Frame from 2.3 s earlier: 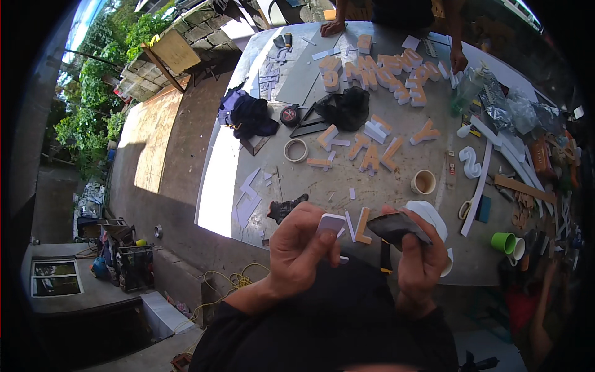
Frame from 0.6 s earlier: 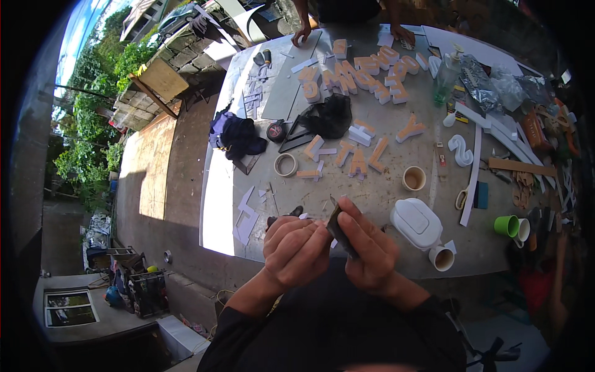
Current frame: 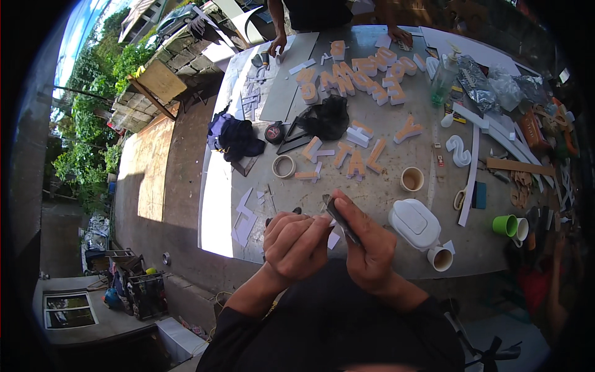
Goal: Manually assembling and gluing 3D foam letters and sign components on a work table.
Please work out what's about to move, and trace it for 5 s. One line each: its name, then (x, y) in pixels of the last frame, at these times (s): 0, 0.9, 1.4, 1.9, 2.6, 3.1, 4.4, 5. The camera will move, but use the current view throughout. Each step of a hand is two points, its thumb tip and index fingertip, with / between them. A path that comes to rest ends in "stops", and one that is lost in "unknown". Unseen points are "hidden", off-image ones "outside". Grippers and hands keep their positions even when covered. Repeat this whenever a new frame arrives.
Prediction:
dark folded sandpaper: (341, 219) (329, 223) (335, 210) (350, 204) (310, 208) (284, 218) (256, 238) (257, 235)
flat white foam L cutout: (331, 223) (336, 219) (338, 216) (317, 230) (321, 229) (309, 268) (282, 260) (283, 248)
left hand: (323, 220)/(324, 218) (325, 219)/(327, 215) (325, 219)/(327, 214) (320, 230)/(318, 223) (316, 234)/(314, 219) (276, 228)/(285, 213) (238, 231)/(283, 226) (238, 235)/(290, 203)
right hand: (349, 231)/(335, 200) (353, 225)/(338, 201) (350, 227)/(338, 194) (355, 211)/(353, 192) (317, 239)/(320, 212) (321, 243)/(318, 236) (277, 259)/(286, 254) (281, 251)/(286, 244)

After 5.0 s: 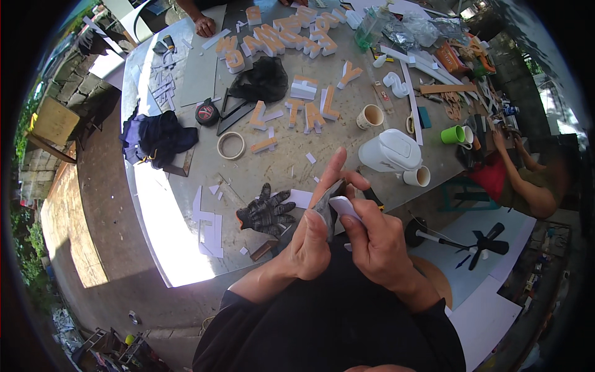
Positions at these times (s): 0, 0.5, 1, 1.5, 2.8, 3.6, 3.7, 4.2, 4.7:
dark folded sandpaper: (325, 206) (321, 196) (342, 199) (331, 196) (326, 193) (338, 194) (341, 200) (337, 206) (331, 205)
flat white foam L cutout: (345, 210) (338, 208) (348, 215) (342, 212) (347, 202) (350, 211) (356, 203) (355, 205) (350, 208)
left hand: (313, 217)/(336, 151) (300, 206)/(335, 140) (325, 212)/(357, 153) (310, 208)/(333, 137) (309, 203)/(335, 129) (327, 204)/(355, 136) (323, 204)/(354, 136) (319, 212)/(345, 138) (309, 213)/(338, 135)
right hand: (344, 216)/(347, 205) (343, 220)/(348, 211) (359, 226)/(363, 214) (352, 223)/(357, 211) (346, 213)/(352, 204) (356, 222)/(361, 212) (352, 216)/(358, 207) (351, 219)/(358, 206) (345, 219)/(353, 209)

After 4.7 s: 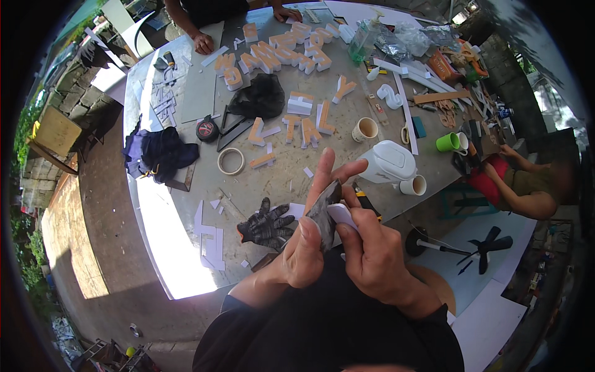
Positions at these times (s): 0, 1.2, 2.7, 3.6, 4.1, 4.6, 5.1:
dark folded sandpaper: (323, 213) (325, 211) (291, 216) (272, 228) (276, 272) (327, 244) (319, 233)
flat white foam L cutout: (342, 217) (343, 219) (360, 245) (353, 253) (345, 254) (364, 219) (356, 210)
left hand: (301, 220)/(328, 149) (297, 215)/(332, 150) (294, 243)/(304, 168) (313, 236)/(285, 188) (324, 254)/(284, 238) (342, 267)/(264, 197) (308, 247)/(246, 191)
right hand: (338, 227)/(345, 217) (346, 231)/(354, 225) (355, 254)/(358, 238) (345, 262)/(346, 247) (341, 264)/(343, 253) (370, 230)/(360, 209) (364, 227)/(357, 208)

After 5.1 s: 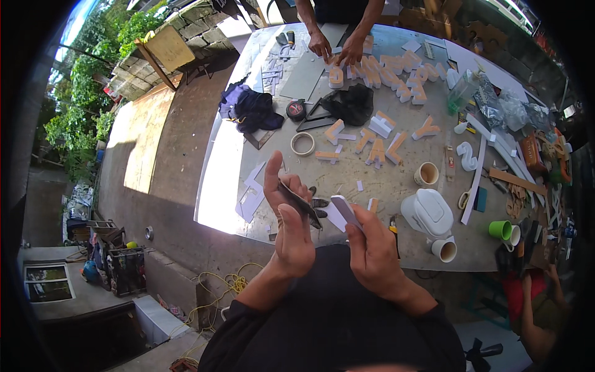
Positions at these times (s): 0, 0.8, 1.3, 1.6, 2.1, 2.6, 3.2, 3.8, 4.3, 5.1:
dark folded sandpaper: (299, 204) (288, 194) (314, 208) (311, 213) (304, 217) (307, 225) (314, 225) (305, 219) (286, 217) (311, 214)
flat white foam L cutout: (346, 213) (367, 244) (352, 227) (356, 218) (352, 226) (361, 246) (356, 248) (354, 234) (365, 229) (361, 219)
left hand: (279, 201)/(272, 152) (247, 190)/(269, 147) (275, 196)/(327, 158) (278, 204)/(327, 160) (264, 207)/(314, 164) (321, 231)/(330, 211) (336, 252)/(342, 231) (337, 234)/(335, 227) (314, 220)/(305, 220) (334, 209)/(331, 201)
right hand: (347, 232)/(346, 211) (367, 251)/(359, 236) (352, 232)/(352, 237) (349, 229)/(356, 230) (352, 232)/(360, 235) (366, 241)/(363, 231) (367, 246)/(358, 236) (369, 243)/(360, 227) (378, 231)/(362, 218) (372, 219)/(361, 207)

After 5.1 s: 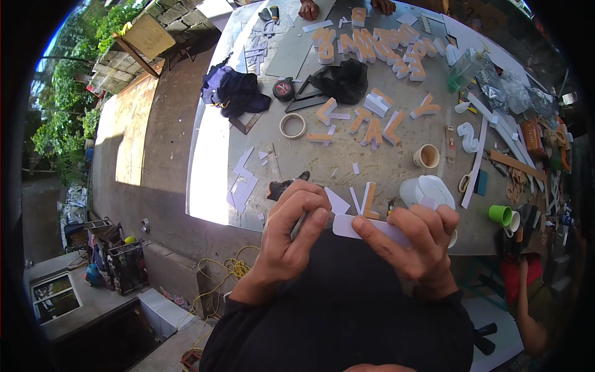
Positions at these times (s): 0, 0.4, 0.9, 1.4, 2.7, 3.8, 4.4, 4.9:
dark folded sandpaper: (305, 224) (320, 225) (331, 197) (327, 202) (327, 196) (339, 213) (330, 208) (349, 249)
flat white foam L cutout: (363, 229) (360, 235) (356, 211) (358, 206) (365, 197) (366, 239) (390, 224) (398, 233)
left hand: (331, 218)/(327, 207) (324, 272)/(325, 200) (321, 203)/(329, 177) (313, 209)/(321, 183) (312, 192)/(303, 155) (332, 226)/(338, 195) (315, 196)/(329, 195) (368, 270)/(365, 242)
right hand: (374, 227)/(362, 218) (371, 243)/(378, 227) (362, 219)/(371, 211) (365, 215)/(372, 207) (368, 213)/(363, 186) (376, 243)/(368, 231) (392, 219)/(380, 209) (411, 225)/(412, 203)

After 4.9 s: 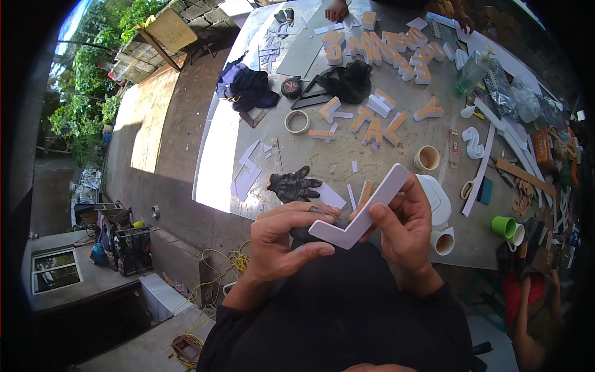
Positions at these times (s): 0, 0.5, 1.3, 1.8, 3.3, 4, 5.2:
dark folded sandpaper: (314, 226) (279, 201) hidden hidden hidden (296, 212) (296, 212)
flat white foam L cutout: (364, 215) (392, 193) (347, 200) (329, 197) (338, 204) (329, 201) (357, 220)
3D foam letter L with white sides and tan face: (363, 197) (363, 197) hidden hidden (362, 207) (348, 205) (372, 224)
left hand: (333, 252)/(330, 221) (281, 199)/(283, 189) (325, 210)/(317, 194) (330, 218)/(327, 204) (335, 259)/(343, 222) (328, 251)/(347, 229) (341, 265)/(364, 260)
right hand: (377, 207)/(382, 186) (407, 180)/(414, 165) (348, 193)/(355, 194) (343, 198)/(355, 194) (342, 252)/(354, 232) (347, 277)/(345, 230) (360, 255)/(352, 225)

